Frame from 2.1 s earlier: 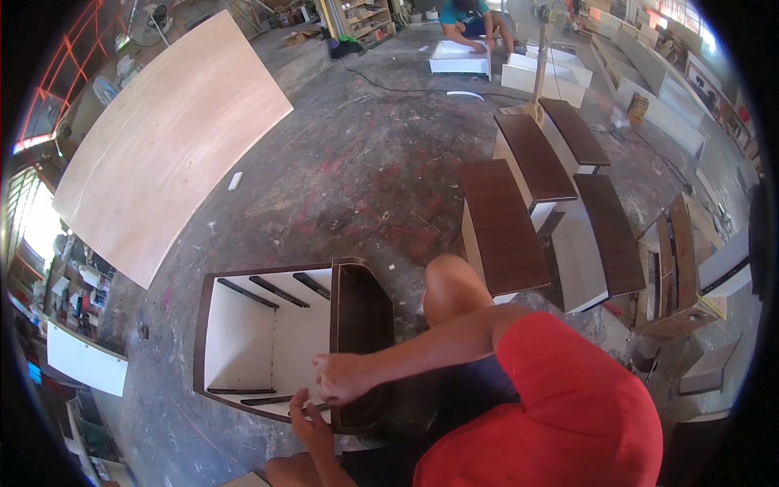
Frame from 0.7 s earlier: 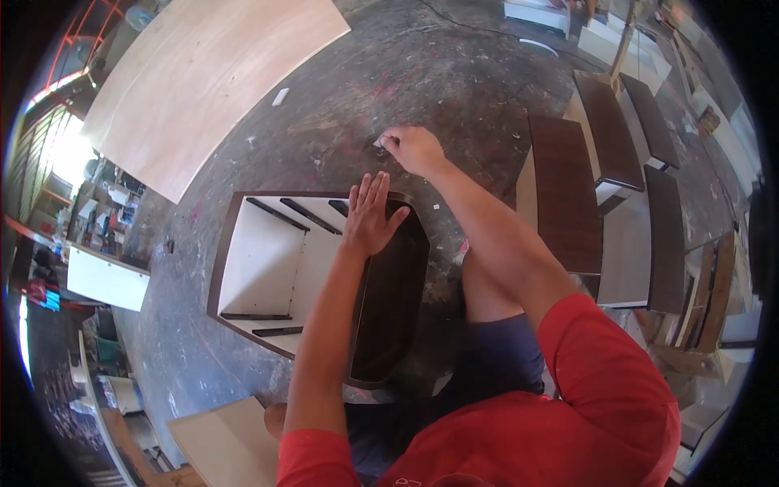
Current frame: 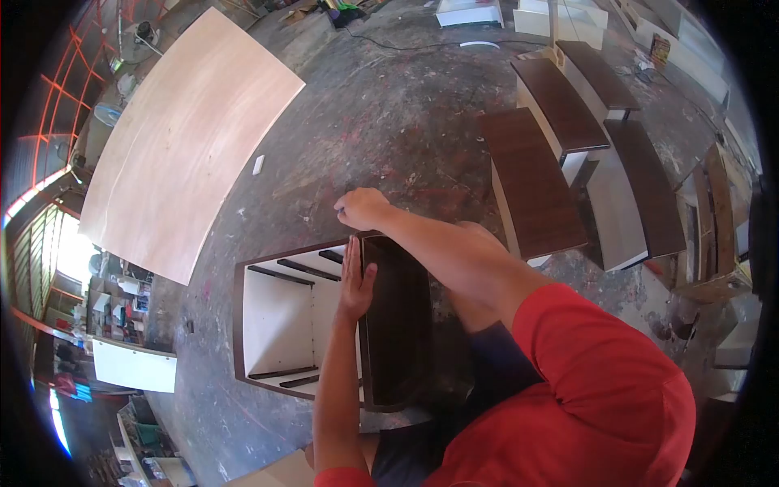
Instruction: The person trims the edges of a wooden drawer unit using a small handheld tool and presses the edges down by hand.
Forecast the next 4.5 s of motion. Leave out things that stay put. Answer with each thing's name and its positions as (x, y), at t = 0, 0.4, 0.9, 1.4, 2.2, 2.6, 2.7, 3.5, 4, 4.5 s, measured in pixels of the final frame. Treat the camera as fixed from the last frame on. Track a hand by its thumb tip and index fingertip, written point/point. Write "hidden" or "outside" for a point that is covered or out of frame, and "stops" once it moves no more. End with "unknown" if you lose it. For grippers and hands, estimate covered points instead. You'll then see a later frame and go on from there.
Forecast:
small blue edge trimming tool: (340, 211) (334, 227) (334, 225) (335, 223) (335, 224) (337, 208) (339, 204) (329, 213) (350, 225) (346, 265)
left hand: (371, 267)/(355, 239) (369, 312)/(356, 282) (369, 363)/(361, 338) (374, 409)/(366, 387) (378, 336)/(358, 308) (379, 252)/(349, 225) (380, 254)/(349, 226) (373, 363)/(354, 340) (374, 387)/(359, 374) (371, 400)/(362, 389)
right hand: (341, 217)/(340, 211) (330, 235)/(333, 221) (330, 231)/(335, 216) (332, 231)/(334, 216) (331, 228)/(336, 216) (334, 204)/(339, 208) (336, 201)/(341, 208) (330, 220)/(328, 215) (356, 238)/(355, 239) (361, 292)/(361, 291)

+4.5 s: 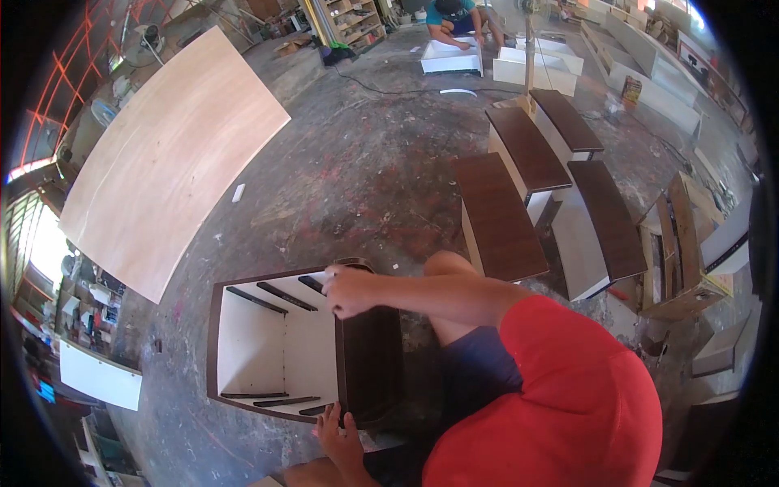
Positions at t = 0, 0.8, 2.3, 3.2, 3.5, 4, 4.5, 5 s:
small blue edge trimming tool: (326, 287) (328, 401) (335, 400) (331, 285) (334, 286) (340, 233) (319, 248) (319, 248)
left hand: (348, 415)/(338, 405) (311, 391)/(303, 380) (303, 396)/(297, 381) (342, 383)/(332, 363) (363, 372)/(335, 344) (362, 317)/(334, 290) (359, 299)/(337, 273) (365, 386)/(340, 358)
right hand: (339, 313)/(339, 313) (347, 414)/(347, 411) (342, 405)/(338, 404) (334, 290)/(332, 291) (335, 288)/(335, 289) (341, 232)/(342, 233) (321, 246)/(320, 245) (319, 249)/(320, 249)

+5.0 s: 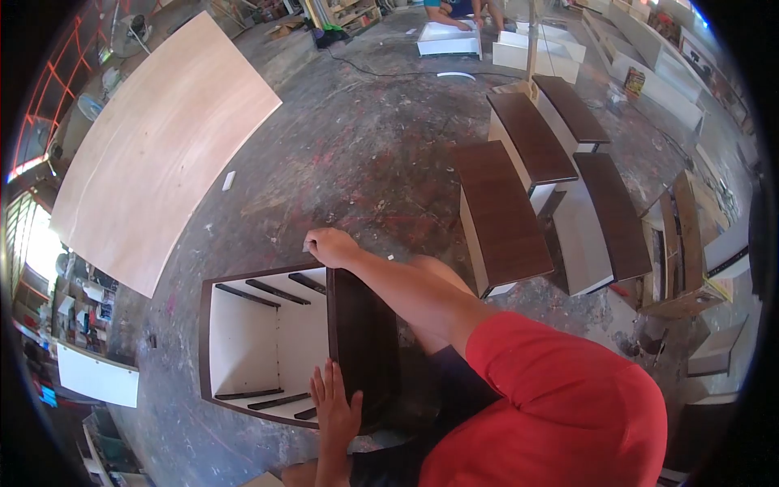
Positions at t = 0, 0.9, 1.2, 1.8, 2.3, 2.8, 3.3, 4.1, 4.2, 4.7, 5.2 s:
small blue edge trimming tool: (309, 245) (311, 244) (311, 243) (311, 246) (312, 247) (314, 254) (309, 251) (287, 298) (285, 296) (300, 245) (301, 219)
left hand: (361, 393)/(334, 365) (343, 387)/(329, 359) (338, 332)/(326, 305) (338, 316)/(327, 291) (343, 407)/(333, 387) (348, 420)/(325, 412) (362, 420)/(325, 425) (298, 429)/(278, 414) (299, 428)/(278, 415) (310, 398)/(287, 395) (337, 342)/(313, 352)
right hand: (309, 245)/(310, 245) (310, 245)/(311, 245) (310, 246)/(311, 245) (308, 248)/(309, 246) (310, 251)/(310, 249) (307, 260)/(311, 251) (315, 271)/(307, 247) (301, 331)/(287, 293) (301, 330)/(286, 292) (297, 287)/(299, 245) (306, 260)/(301, 213)

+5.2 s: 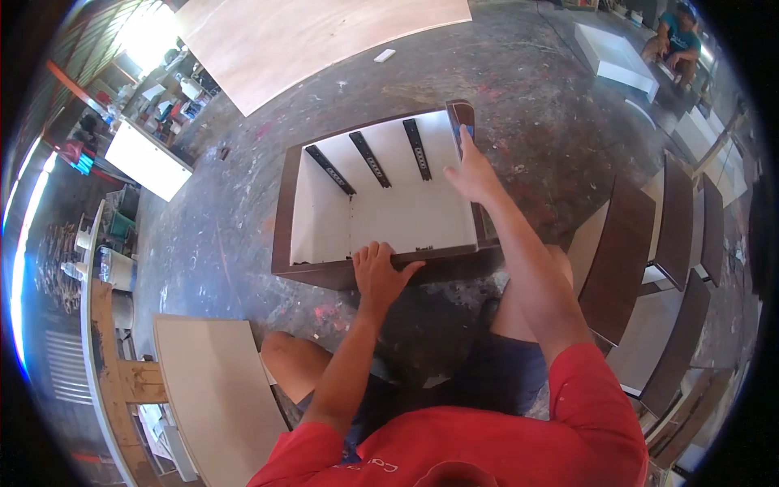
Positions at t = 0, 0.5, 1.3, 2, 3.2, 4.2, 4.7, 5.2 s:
small blue edge trimming tool: (467, 131) (500, 128) (518, 171) (520, 182) (389, 265) (342, 280) (332, 288) (325, 291)
left hand: (420, 264)/(390, 257) (461, 222)/(431, 222) (311, 227)/(285, 223) (329, 242)/(323, 244) (321, 232)/(307, 236) (322, 238)/(302, 233) stops
right hand: (447, 171)/(470, 127) (481, 166)/(500, 124) (510, 171)/(512, 173) (512, 177)/(512, 181) (376, 262)/(387, 267) (336, 289)/(339, 279) (326, 294)/(329, 285) (323, 297)/(326, 288)

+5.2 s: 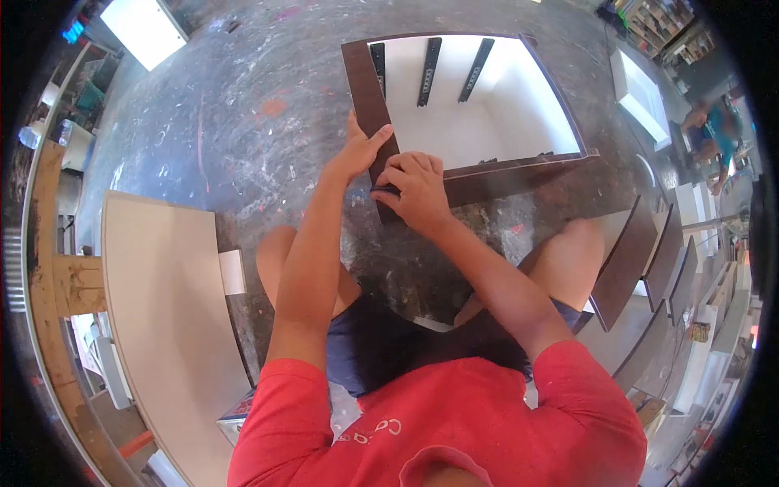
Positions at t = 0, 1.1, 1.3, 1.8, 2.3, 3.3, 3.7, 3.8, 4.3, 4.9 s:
small blue edge trimming tool: (386, 190) (446, 178) (393, 189) (516, 173) (580, 164) (581, 165) (577, 165) (574, 164) (553, 166) (425, 188)
left hand: (391, 125)/(350, 113) (393, 128)/(345, 114) (393, 129)/(347, 113) (411, 141)/(375, 94) (414, 126)/(393, 86) (399, 117)/(383, 90) (398, 118)/(383, 91) (397, 117)/(381, 91) (393, 116)/(375, 92) (392, 117)/(369, 92)
right hand: (381, 196)/(389, 186) (430, 188)/(440, 177) (385, 199)/(395, 188) (503, 172)/(517, 173) (573, 156)/(571, 168) (580, 158)/(573, 167) (576, 157)/(572, 168) (576, 156)/(572, 168) (551, 158)/(547, 173) (417, 182)/(422, 199)

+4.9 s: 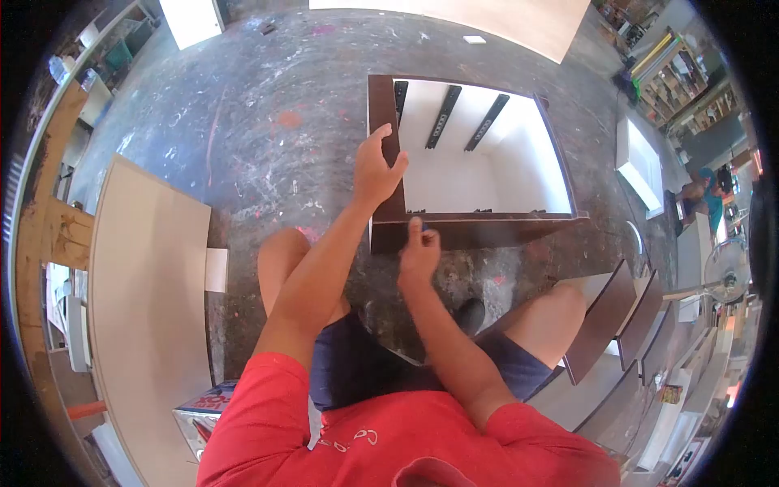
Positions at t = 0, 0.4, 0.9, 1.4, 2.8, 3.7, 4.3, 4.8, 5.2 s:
small blue edge trimming tool: (420, 226) (410, 221) (420, 225) (522, 225) (561, 219) (438, 226) (447, 226) (573, 224) (544, 203)
left hand: (403, 155)/(387, 126) (405, 156)/(390, 128) (403, 153)/(393, 128) (408, 159)/(397, 127) (403, 156)/(394, 127) (410, 160)/(395, 127) (422, 180)/(411, 136) (433, 226)/(437, 167) (444, 228)/(439, 165)
right hand: (414, 220)/(416, 236) (399, 216)/(401, 233) (408, 216)/(409, 235) (522, 216)/(516, 231) (570, 217)/(560, 226) (436, 217)/(433, 235) (444, 216)/(445, 233) (572, 217)/(565, 230) (541, 203)/(547, 208)

